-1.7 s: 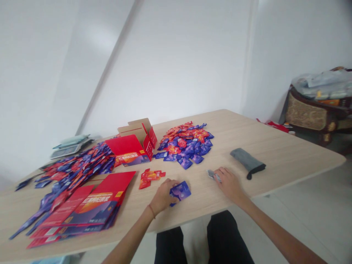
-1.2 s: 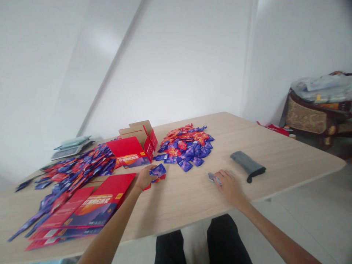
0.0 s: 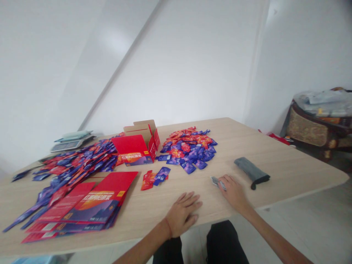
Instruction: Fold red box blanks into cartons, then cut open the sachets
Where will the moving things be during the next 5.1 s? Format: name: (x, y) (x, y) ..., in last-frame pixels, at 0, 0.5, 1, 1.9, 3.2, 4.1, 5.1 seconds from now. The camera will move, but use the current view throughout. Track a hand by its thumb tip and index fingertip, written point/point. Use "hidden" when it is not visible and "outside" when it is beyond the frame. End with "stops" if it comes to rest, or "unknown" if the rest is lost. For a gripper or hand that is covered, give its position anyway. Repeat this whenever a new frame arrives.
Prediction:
purple sachet: (188, 167) (188, 167) (190, 168) (192, 169) (193, 196) (192, 197) (191, 199)
small grey cutter: (218, 183) (218, 182) (217, 182) (217, 181) (214, 184) (215, 181) (189, 192)
left hand: (197, 219)/(204, 204) (196, 219)/(204, 205) (187, 171)/(194, 168) (195, 172)/(197, 161) (189, 188)/(187, 191) (187, 226)/(194, 221) (187, 225)/(195, 221)
right hand: (220, 183)/(219, 183) (220, 182)/(218, 182) (220, 182)/(219, 182) (220, 182)/(218, 182) (219, 188)/(211, 176) (213, 181)/(212, 182) (191, 196)/(192, 197)

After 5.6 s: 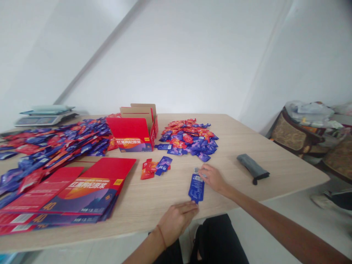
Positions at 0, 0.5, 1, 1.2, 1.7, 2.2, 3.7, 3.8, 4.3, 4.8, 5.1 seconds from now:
purple sachet: (197, 188) (197, 188) (196, 188) (196, 189) (197, 189) (197, 189) (197, 195) (197, 197) (187, 188) (182, 195) (182, 195)
small grey cutter: (200, 172) (192, 192) (193, 191) (193, 186) (195, 180) (198, 174) (214, 171) stops
left hand: (195, 218)/(201, 212) (195, 217)/(201, 213) (195, 217)/(202, 212) (195, 217)/(202, 212) (195, 218)/(202, 212) (195, 218)/(202, 212) (197, 222)/(199, 219) (197, 226)/(200, 223) (181, 201)/(178, 195) (174, 215)/(177, 208) (175, 213)/(179, 211)
right hand: (200, 173)/(198, 175) (194, 195)/(195, 198) (194, 192)/(194, 195) (195, 189)/(194, 192) (196, 182)/(195, 184) (196, 175)/(195, 177) (214, 172)/(211, 171) stops

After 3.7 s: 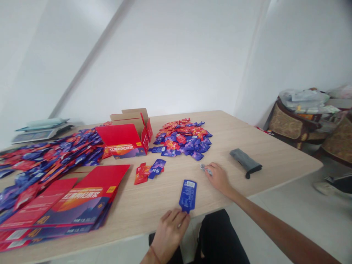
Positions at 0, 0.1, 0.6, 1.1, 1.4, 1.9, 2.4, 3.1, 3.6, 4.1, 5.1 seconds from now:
purple sachet: (188, 195) (187, 198) (177, 190) (174, 197) (174, 197) (173, 197) (171, 199) stops
small grey cutter: (207, 169) (207, 169) (206, 170) (207, 169) (206, 170) (208, 169) (172, 195) (172, 193) (177, 182) (168, 198) (173, 189)
left hand: (188, 222)/(191, 219) (187, 227)/(191, 223) (172, 203)/(169, 197) (167, 217)/(169, 211) (167, 215)/(170, 213) (170, 222)/(175, 220) stops
right hand: (207, 170)/(204, 170) (207, 170)/(205, 170) (207, 170)/(205, 170) (207, 170)/(205, 170) (207, 171)/(205, 171) (207, 170)/(206, 169) (174, 199)/(173, 200) (174, 198)/(174, 199) (178, 185)/(179, 186) (171, 202)/(171, 204) (175, 193)/(176, 194)

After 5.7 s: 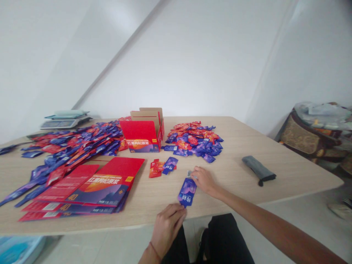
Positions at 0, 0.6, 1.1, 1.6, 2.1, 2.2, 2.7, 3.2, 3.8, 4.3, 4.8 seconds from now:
purple sachet: (188, 192) (188, 192) (189, 190) (190, 190) (190, 185) (189, 186) (183, 164) (174, 160) stops
small grey cutter: (191, 174) (229, 169) (232, 172) (232, 172) stops
left hand: (185, 215)/(190, 213) (185, 215)/(190, 213) (185, 214)/(190, 211) (181, 208)/(185, 205) (189, 191)/(185, 178) (188, 191)/(185, 178) (180, 169)/(183, 158) (173, 165)/(176, 156) (204, 197)/(210, 190) (201, 207)/(210, 198) (203, 200)/(210, 192)
right hand: (193, 176)/(192, 179) (228, 169)/(226, 170) (231, 172)/(230, 173) stops

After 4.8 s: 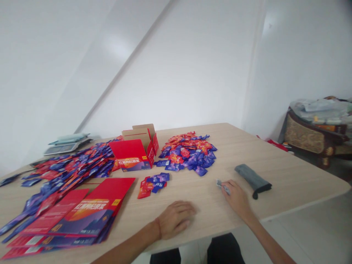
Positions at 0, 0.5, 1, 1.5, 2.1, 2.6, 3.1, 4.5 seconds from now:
purple sachet: (173, 167) (180, 166) (183, 165) (186, 176) (185, 205) (184, 209) (182, 210) (181, 209)
small grey cutter: (222, 186) (223, 186) (222, 186) (223, 186) (223, 185) (220, 185) (220, 186) (180, 210)
left hand: (190, 222)/(198, 213) (181, 169)/(179, 164) (183, 174)/(183, 168) (181, 167)/(181, 167) (180, 212)/(174, 206) (174, 233)/(180, 230) (173, 239)/(181, 235) (173, 240)/(182, 235)
right hand: (223, 187)/(222, 187) (223, 186)/(221, 187) (223, 186)/(221, 187) (223, 186)/(221, 187) (223, 187)/(222, 187) (221, 187)/(218, 178) (224, 193)/(221, 187) (184, 220)/(179, 217)

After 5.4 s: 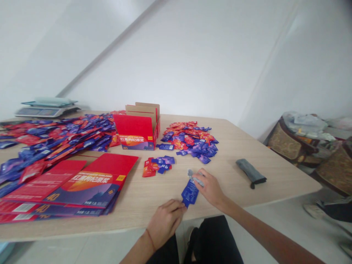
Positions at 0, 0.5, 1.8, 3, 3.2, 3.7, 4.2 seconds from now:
purple sachet: (191, 191) (191, 190) (192, 191) (188, 189) (184, 188) (183, 189) (182, 190)
small grey cutter: (195, 177) (183, 192) (198, 174) (215, 176) (215, 175) (215, 175) (209, 171)
left hand: (182, 215)/(192, 212) (184, 216)/(191, 213) (182, 216)/(192, 211) (182, 199)/(180, 195) (181, 200)/(175, 195) (176, 209)/(181, 205) (174, 214)/(179, 209)
right hand: (195, 180)/(191, 178) (187, 200)/(183, 198) (199, 176)/(195, 175) (216, 178)/(213, 174) (217, 178)/(213, 174) (216, 178)/(213, 175) (211, 173)/(208, 170)

